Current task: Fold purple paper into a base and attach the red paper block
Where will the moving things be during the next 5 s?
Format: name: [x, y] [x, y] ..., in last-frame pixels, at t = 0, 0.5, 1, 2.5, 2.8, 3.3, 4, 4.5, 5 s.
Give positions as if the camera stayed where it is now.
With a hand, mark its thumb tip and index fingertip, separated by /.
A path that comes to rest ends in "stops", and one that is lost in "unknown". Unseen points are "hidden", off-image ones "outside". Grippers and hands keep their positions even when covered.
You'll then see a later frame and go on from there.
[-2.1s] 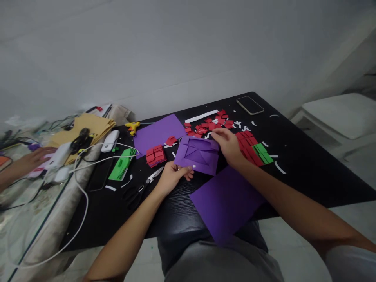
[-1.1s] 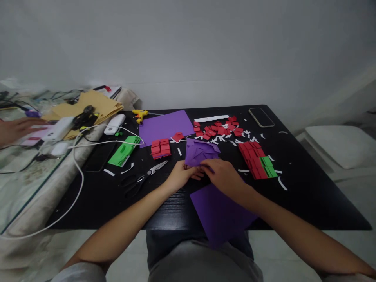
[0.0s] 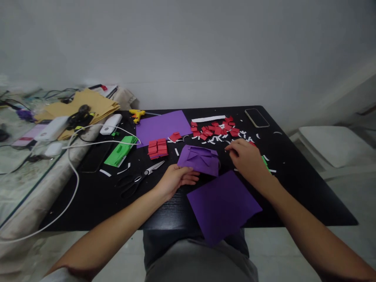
folded purple paper base: [199, 160] [194, 176] [195, 176] [197, 179] stops
red paper block with purple backing: [157, 149] [157, 149] [157, 149] [157, 149] [157, 149] [157, 149] [157, 149] [160, 148] [165, 145]
left hand: [195, 169]/[197, 173] [187, 199]/[191, 202] [174, 177]/[178, 174] [177, 182]/[179, 178] [177, 181]/[181, 180] [177, 181]/[181, 181] [159, 144]/[149, 141] [158, 142]/[151, 135] [173, 147]/[160, 142]
right hand: [231, 150]/[224, 152] [220, 170]/[215, 170] [216, 171]/[212, 168] [217, 177]/[216, 169] [216, 177]/[211, 174] [217, 174]/[212, 175] [185, 191]/[181, 182] [190, 183]/[182, 175] [189, 186]/[182, 179]

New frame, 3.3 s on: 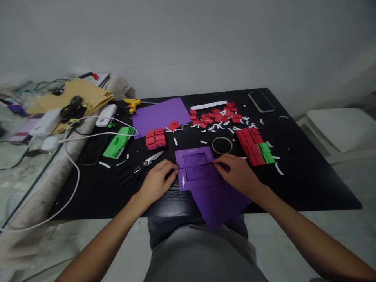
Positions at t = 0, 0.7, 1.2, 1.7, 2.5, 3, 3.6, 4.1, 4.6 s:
red paper block with purple backing: [156, 139] [156, 139] [157, 138] [162, 135] [147, 130] [157, 132] [164, 133] [157, 129] [163, 147]
left hand: [176, 171]/[180, 171] [156, 134]/[146, 132] [155, 133]/[147, 126] [171, 136]/[157, 132] [149, 123]/[144, 118] [152, 114]/[165, 125] [159, 141]/[157, 134] [152, 131]/[150, 134] [142, 159]/[157, 156]
right hand: [217, 163]/[211, 164] [184, 180]/[180, 171] [189, 173]/[180, 165] [188, 175]/[181, 169] [186, 161]/[180, 154] [151, 123]/[153, 124] [164, 123]/[163, 120] [165, 111]/[165, 111] [167, 126]/[167, 124]

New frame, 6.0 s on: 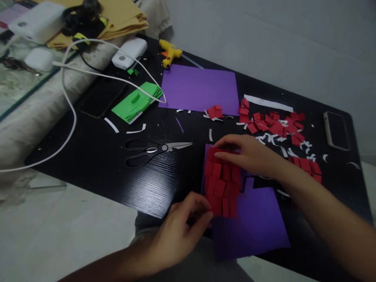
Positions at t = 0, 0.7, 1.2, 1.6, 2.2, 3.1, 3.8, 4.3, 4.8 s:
red paper block with purple backing: [223, 181] [236, 180] [226, 174] [233, 182] [230, 212] [208, 201] [193, 204] [181, 193] [178, 194]
left hand: [210, 215]/[209, 213] [218, 211]/[209, 193] [211, 202]/[207, 197] [212, 216]/[210, 181] outside/[225, 198] [197, 203]/[194, 193] [183, 185]/[173, 177] [168, 178]/[168, 171] [157, 168]/[163, 155]
right hand: [215, 153]/[213, 151] [229, 144]/[224, 143] [216, 143]/[214, 144] [222, 143]/[221, 145] [230, 150]/[221, 151] [203, 156]/[200, 159] [196, 161]/[194, 158] [177, 204]/[182, 170] [154, 218]/[165, 183]

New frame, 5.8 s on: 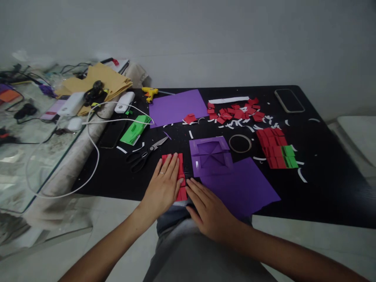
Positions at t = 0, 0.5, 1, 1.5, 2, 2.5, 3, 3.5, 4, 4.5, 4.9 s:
red paper block with purple backing: [176, 178] [176, 178] [173, 187] [174, 190] [189, 181] [193, 185] [195, 166] [203, 158] [205, 158] [205, 154] [203, 155]
left hand: [181, 179]/[183, 158] [194, 211]/[185, 169] [178, 204]/[181, 175] [186, 205]/[174, 176] [189, 196]/[192, 167] [186, 163]/[185, 151] [193, 146]/[191, 146] [201, 138]/[200, 137] [207, 136]/[208, 135] stops
right hand: [190, 206]/[182, 187] [203, 164]/[194, 155] [202, 167]/[190, 159] [180, 170]/[164, 174] [193, 165]/[174, 165] [197, 167]/[176, 179] [201, 178]/[191, 174] [210, 182]/[210, 161] [218, 174]/[215, 159] [215, 176]/[205, 167] [212, 178]/[199, 169]

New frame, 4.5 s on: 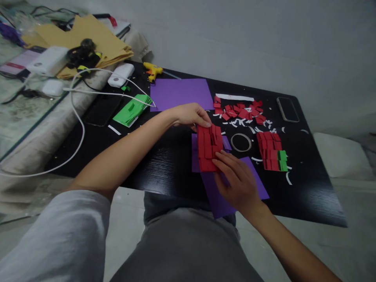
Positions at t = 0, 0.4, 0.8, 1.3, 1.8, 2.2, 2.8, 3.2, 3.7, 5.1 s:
red paper block with purple backing: [210, 147] [208, 148] [206, 150] [206, 149] [204, 150] [204, 150] [206, 148] [206, 149] [205, 150] [202, 150]
left hand: [211, 128]/[212, 127] [209, 129]/[211, 129] [207, 131]/[209, 131] [205, 132]/[208, 133] [204, 132]/[209, 133] [204, 132]/[210, 133] [205, 131]/[210, 132] [205, 133]/[210, 132] [203, 133]/[209, 132] [198, 134]/[201, 134]
right hand: [218, 170]/[211, 160] [213, 172]/[203, 162] [211, 174]/[201, 163] [211, 174]/[201, 164] [209, 175]/[200, 165] [208, 174]/[201, 165] [209, 172]/[201, 163] [209, 173]/[202, 165] [208, 174]/[200, 166] [207, 175]/[199, 168]

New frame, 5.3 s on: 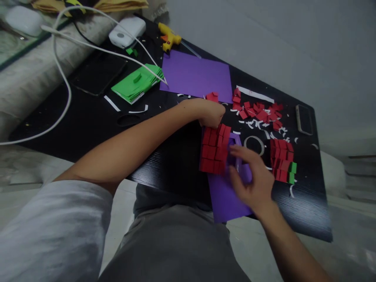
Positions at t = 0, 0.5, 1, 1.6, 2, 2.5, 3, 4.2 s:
red paper block with purple backing: [214, 149] [214, 148] [213, 149] [213, 149] [214, 149] [220, 150] [252, 210] hidden
left hand: [211, 129]/[213, 130] [213, 125]/[211, 128] [213, 126]/[213, 126] [212, 125]/[212, 123] [213, 129]/[214, 121] [226, 128]/[222, 128] [236, 200]/[232, 203] unknown
right hand: [228, 163]/[226, 150] [226, 149]/[225, 133] [226, 148]/[224, 133] [227, 148]/[225, 133] [227, 149]/[225, 134] [228, 151]/[223, 135] [224, 146]/[224, 133] [218, 151]/[216, 156]

